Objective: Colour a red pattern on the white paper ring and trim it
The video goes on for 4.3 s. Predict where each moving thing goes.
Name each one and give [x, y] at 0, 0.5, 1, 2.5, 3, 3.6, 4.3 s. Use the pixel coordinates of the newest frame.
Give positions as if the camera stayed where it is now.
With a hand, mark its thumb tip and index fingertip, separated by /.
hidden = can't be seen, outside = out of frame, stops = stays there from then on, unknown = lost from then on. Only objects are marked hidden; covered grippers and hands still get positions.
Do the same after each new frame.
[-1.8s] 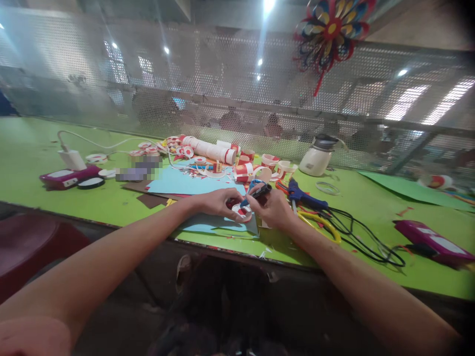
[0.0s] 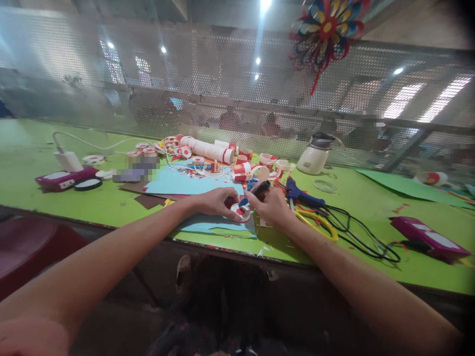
right hand: [246, 193]/[253, 202] [251, 188]/[255, 195] [249, 190]/[253, 197] [248, 191]/[252, 192] [245, 193]/[249, 194] [245, 194]/[248, 198] [248, 189]/[252, 194]

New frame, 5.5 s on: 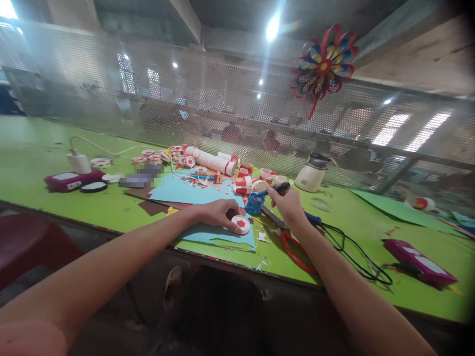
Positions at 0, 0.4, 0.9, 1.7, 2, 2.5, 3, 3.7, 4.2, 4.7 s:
blue and black pen tool: [273, 190] [267, 194] [285, 186] [256, 205] stops
right hand: [266, 187]/[267, 190] [258, 191]/[263, 202] [284, 175]/[284, 190] [250, 200]/[253, 210] [250, 201]/[251, 208] [249, 202]/[251, 211] [252, 199]/[256, 211] [251, 199]/[253, 209] [249, 201]/[252, 211] [251, 198]/[257, 212]

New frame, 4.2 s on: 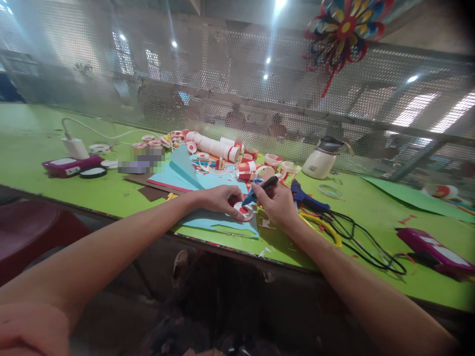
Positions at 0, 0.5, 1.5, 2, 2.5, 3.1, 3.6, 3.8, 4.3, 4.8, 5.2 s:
blue and black pen tool: [260, 191] [261, 190] [264, 189] [262, 189] [262, 190] [275, 184] [264, 189] [264, 190] [264, 191] [263, 191] [269, 186]
right hand: [252, 186]/[255, 197] [254, 183]/[260, 198] [257, 182]/[264, 198] [255, 184]/[262, 198] [254, 184]/[262, 200] [267, 176]/[269, 193] [257, 183]/[262, 199] [256, 184]/[261, 198] [256, 186]/[259, 195] [256, 186]/[262, 199] [262, 179]/[265, 188]

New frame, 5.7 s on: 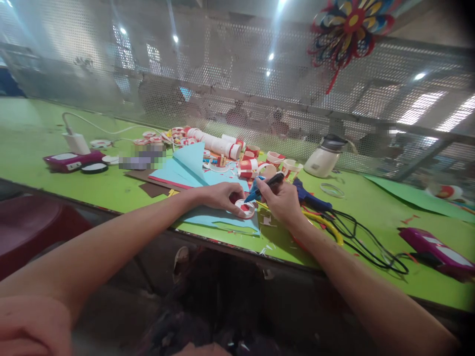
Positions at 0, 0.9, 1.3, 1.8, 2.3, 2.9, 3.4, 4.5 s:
right hand: [257, 181]/[263, 198] [252, 185]/[256, 196] [249, 188]/[257, 196] [253, 187]/[257, 195] [259, 182]/[262, 190] [257, 185]/[261, 192] [252, 186]/[263, 197] [263, 176]/[267, 187]

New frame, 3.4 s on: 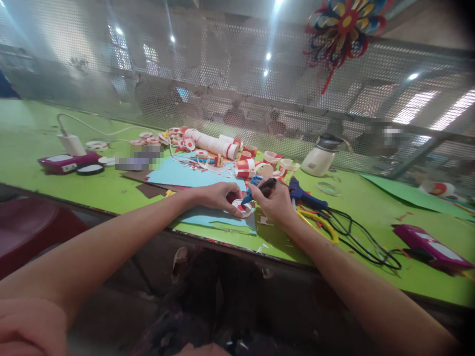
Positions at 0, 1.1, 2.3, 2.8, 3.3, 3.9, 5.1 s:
blue and black pen tool: [260, 191] [268, 184] [289, 167] [271, 176] [284, 169] [270, 180] [257, 188]
left hand: [242, 218]/[239, 204] [241, 218]/[239, 202] [239, 218]/[250, 206] [241, 219]/[245, 207] [241, 218]/[245, 206] [240, 218]/[243, 205] [242, 219]/[237, 202]
right hand: [249, 185]/[259, 196] [259, 176]/[263, 186] [284, 161]/[281, 171] [259, 177]/[262, 184] [279, 163]/[278, 173] [260, 176]/[264, 189] [248, 187]/[250, 190]

